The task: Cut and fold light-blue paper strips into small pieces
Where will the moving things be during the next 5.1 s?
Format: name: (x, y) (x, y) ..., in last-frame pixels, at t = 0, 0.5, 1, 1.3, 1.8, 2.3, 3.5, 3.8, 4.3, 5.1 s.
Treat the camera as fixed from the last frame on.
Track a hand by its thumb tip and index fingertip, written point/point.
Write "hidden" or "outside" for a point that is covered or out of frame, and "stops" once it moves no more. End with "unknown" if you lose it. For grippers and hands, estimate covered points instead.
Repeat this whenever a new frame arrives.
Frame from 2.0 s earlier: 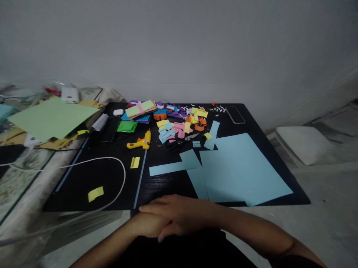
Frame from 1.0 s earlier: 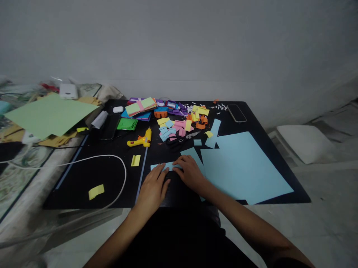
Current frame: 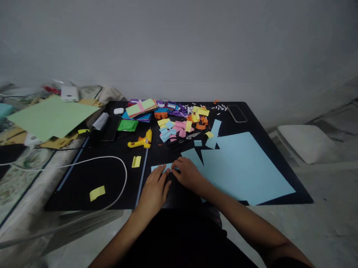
long light-blue paper strip: (171, 167) (175, 167) (176, 167) (178, 167) (181, 166) (176, 167) (174, 168) (174, 167) (174, 166) (180, 164)
left hand: (169, 181)/(170, 170) (169, 180)/(171, 170) (169, 181)/(171, 170) (169, 174)/(172, 169) (178, 169)/(177, 171) (168, 170)/(167, 174) (143, 178)/(148, 172) (154, 169)/(153, 175) (161, 170)/(160, 167) (167, 170)/(166, 173)
right hand: (172, 169)/(172, 169) (189, 167)/(188, 168) (202, 164)/(201, 165) (194, 164)/(193, 165) (187, 168)/(186, 168) (187, 169)/(186, 169) (188, 169)/(187, 168) (183, 168)/(188, 167) (198, 165)/(196, 161) (192, 164)/(190, 156)

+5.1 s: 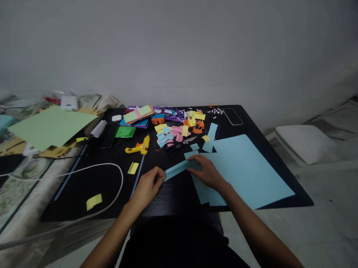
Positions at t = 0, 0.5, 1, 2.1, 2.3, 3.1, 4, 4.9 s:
long light-blue paper strip: (177, 169) (174, 151) (168, 148) (168, 149) (168, 150) (170, 151) (162, 146) (156, 152)
left hand: (164, 176)/(164, 179) (170, 159)/(169, 158) (172, 120)/(173, 125) (178, 126)/(177, 130) (178, 127)/(176, 130) (181, 137)/(177, 130) (180, 131)/(176, 129) (175, 126)/(173, 132)
right hand: (189, 169)/(187, 160) (182, 135)/(188, 125) (174, 127)/(177, 116) (177, 122)/(179, 122) (177, 121)/(180, 122) (179, 122)/(184, 124) (179, 122)/(181, 117) (173, 129)/(175, 122)

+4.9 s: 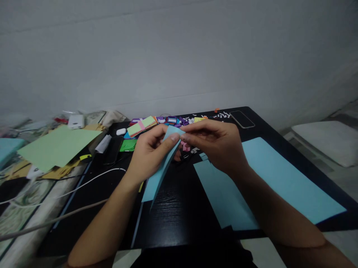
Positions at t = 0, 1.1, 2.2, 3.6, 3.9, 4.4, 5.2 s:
long light-blue paper strip: (161, 168) (159, 167) (161, 167) (166, 163) (168, 158) (171, 156) (180, 139)
left hand: (181, 135)/(179, 142) (181, 136)/(177, 142) (181, 140)/(177, 142) (182, 136)/(176, 141) (183, 139)/(176, 143) (185, 142)/(177, 148) (159, 123)/(156, 128)
right hand: (179, 138)/(181, 130) (180, 139)/(181, 134) (179, 141)/(182, 141) (187, 128)/(190, 130) (190, 123)/(194, 125) (185, 127)/(187, 129) (183, 151)/(181, 149)

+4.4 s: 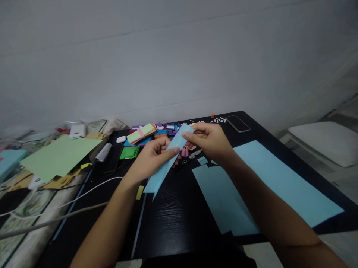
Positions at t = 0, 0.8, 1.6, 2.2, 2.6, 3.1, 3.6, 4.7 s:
long light-blue paper strip: (168, 162) (177, 146) (193, 164) (193, 166) (196, 167) stops
left hand: (181, 148)/(174, 154) (156, 132)/(154, 135) (173, 139)/(167, 152) (172, 142)/(169, 154) (173, 145)/(172, 155) (173, 147)/(173, 155) (174, 147)/(176, 139) (173, 147)/(174, 141)
right hand: (180, 134)/(183, 136) (179, 157)/(178, 155) (170, 152)/(171, 151) (171, 149)/(174, 149) (172, 143)/(176, 147) (173, 142)/(176, 145) (174, 140)/(177, 146) (173, 142)/(174, 147)

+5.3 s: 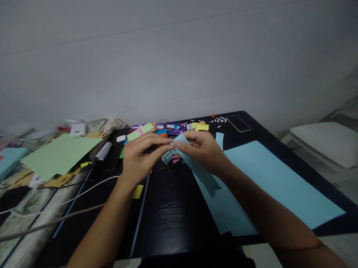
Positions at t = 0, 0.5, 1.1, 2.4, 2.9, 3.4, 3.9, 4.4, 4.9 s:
long light-blue paper strip: (197, 167) (198, 168) (199, 169) (180, 197) (185, 204) (186, 203) stops
left hand: (173, 146)/(174, 143) (172, 147)/(173, 144) (172, 144)/(170, 148) (160, 197)/(158, 197) (171, 211)/(181, 202) (176, 215)/(184, 208) (176, 214)/(185, 209) (176, 215)/(186, 209) (177, 215)/(188, 208)
right hand: (172, 146)/(173, 147) (173, 145)/(174, 148) (170, 147)/(181, 153) (199, 191)/(191, 194) (195, 210)/(191, 213) (195, 208)/(195, 216) (195, 209)/(195, 217) (197, 210)/(194, 216) (202, 211)/(195, 216)

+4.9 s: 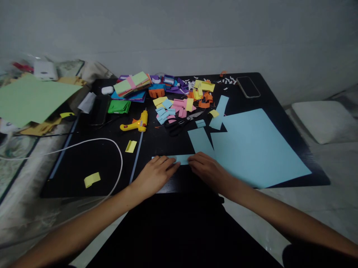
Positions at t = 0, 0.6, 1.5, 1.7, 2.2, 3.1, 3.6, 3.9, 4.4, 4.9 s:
long light-blue paper strip: (180, 159) (180, 160) (179, 159) (180, 160) (180, 159) (177, 160) (179, 159) (179, 159) (178, 160) (170, 155)
left hand: (169, 168)/(180, 163) (170, 169)/(180, 164) (169, 178)/(180, 165) (175, 179)/(181, 165) (181, 179)/(182, 164) (162, 179)/(160, 165) (160, 177)/(158, 165) (160, 177)/(159, 166) (161, 168)/(162, 160) (149, 151)/(146, 141)
right hand: (192, 165)/(185, 169) (194, 165)/(186, 169) (198, 176)/(187, 163) (197, 174)/(186, 159) (205, 171)/(202, 159) (185, 170)/(182, 157) (197, 167)/(195, 158) (207, 166)/(204, 157) (201, 162)/(197, 157) (181, 160)/(178, 160)

